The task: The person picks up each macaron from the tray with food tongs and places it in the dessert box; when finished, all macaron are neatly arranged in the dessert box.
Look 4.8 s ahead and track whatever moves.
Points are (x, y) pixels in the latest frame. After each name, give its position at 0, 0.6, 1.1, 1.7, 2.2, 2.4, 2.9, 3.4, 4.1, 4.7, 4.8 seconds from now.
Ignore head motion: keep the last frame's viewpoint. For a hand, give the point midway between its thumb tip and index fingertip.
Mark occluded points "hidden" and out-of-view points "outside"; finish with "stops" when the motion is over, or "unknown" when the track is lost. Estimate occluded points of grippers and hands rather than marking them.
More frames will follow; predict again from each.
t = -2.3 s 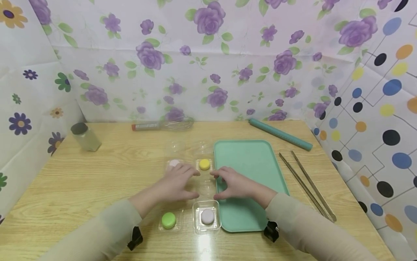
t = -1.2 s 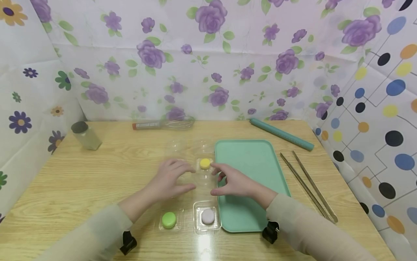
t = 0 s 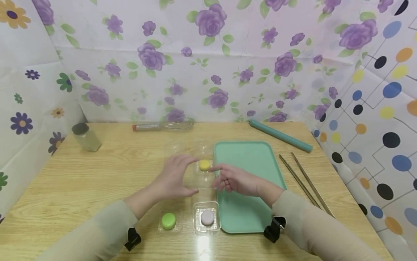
clear plastic dome lid: (204, 175) (205, 180) (206, 179) (206, 185) (206, 196) (207, 205) (207, 214) (207, 213) stops
left hand: (196, 174) (197, 179) (197, 176) (199, 183) (200, 196) (199, 203) (198, 213) (199, 212) (198, 210) (190, 195) (185, 191)
right hand: (211, 170) (209, 171) (210, 176) (210, 183) (211, 195) (212, 204) (210, 213) (210, 212) (208, 208) (202, 195) (199, 191)

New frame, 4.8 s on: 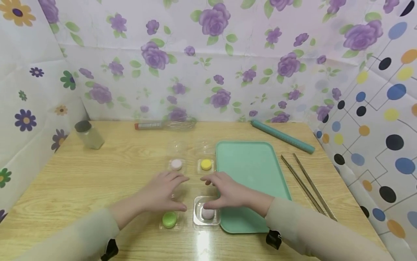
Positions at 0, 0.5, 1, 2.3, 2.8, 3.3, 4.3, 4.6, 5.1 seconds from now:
clear plastic dome lid: (172, 186) (172, 186) (172, 186) (175, 177) (176, 179) (177, 181) (171, 210) (169, 215) (170, 214)
left hand: (186, 190) (165, 179) (161, 184) (169, 176) (170, 177) (171, 176) (166, 208) (164, 214) (165, 212)
right hand: (200, 190) (185, 184) (182, 185) (185, 170) (183, 169) (184, 173) (178, 206) (176, 211) (177, 210)

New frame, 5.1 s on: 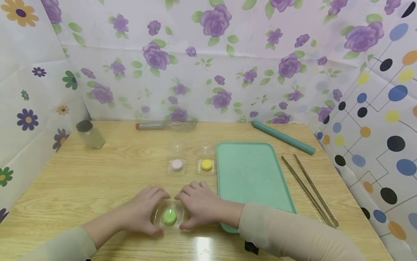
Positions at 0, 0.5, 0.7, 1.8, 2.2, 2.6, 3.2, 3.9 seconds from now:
left hand: (165, 212) (166, 207) (166, 206) (169, 206) (167, 208) (166, 208) (181, 169) (195, 146)
right hand: (177, 210) (178, 207) (177, 207) (178, 208) (176, 208) (179, 199) (204, 164) (216, 146)

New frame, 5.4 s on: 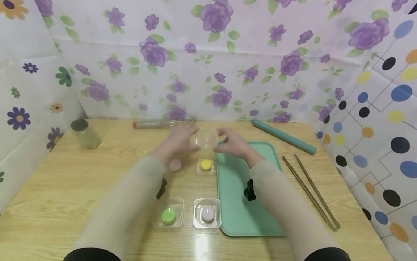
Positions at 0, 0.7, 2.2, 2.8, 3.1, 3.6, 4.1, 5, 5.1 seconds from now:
clear plastic dome lid: (207, 139) (208, 144) (207, 149) (208, 147) (208, 152) (206, 160) (206, 163) stops
left hand: (198, 138) (199, 142) (201, 146) (202, 145) (201, 151) (200, 157) (199, 160) (192, 154) (188, 152)
right hand: (213, 139) (213, 143) (211, 140) (210, 144) (211, 150) (210, 158) (209, 162) (207, 157) (205, 155)

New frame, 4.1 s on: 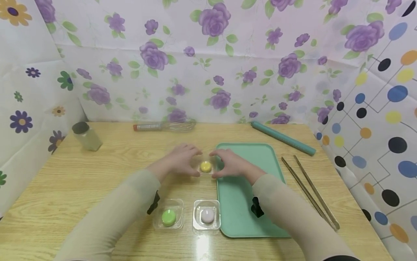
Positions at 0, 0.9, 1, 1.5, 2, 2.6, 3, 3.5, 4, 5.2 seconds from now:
left hand: (199, 162) (191, 156) (187, 154) (168, 149) (168, 151) (170, 144) (174, 143) (178, 144) (179, 146) (177, 148)
right hand: (209, 164) (207, 159) (205, 157) (192, 151) (184, 152) (187, 145) (191, 149) (193, 151) (193, 150) (189, 143)

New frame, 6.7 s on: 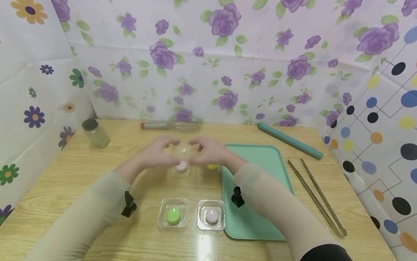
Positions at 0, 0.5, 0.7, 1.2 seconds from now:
clear plastic dome lid: (184, 152) (181, 161) stops
left hand: (179, 150) (176, 159) (176, 160) (176, 163)
right hand: (187, 151) (184, 161) (183, 162) (184, 165)

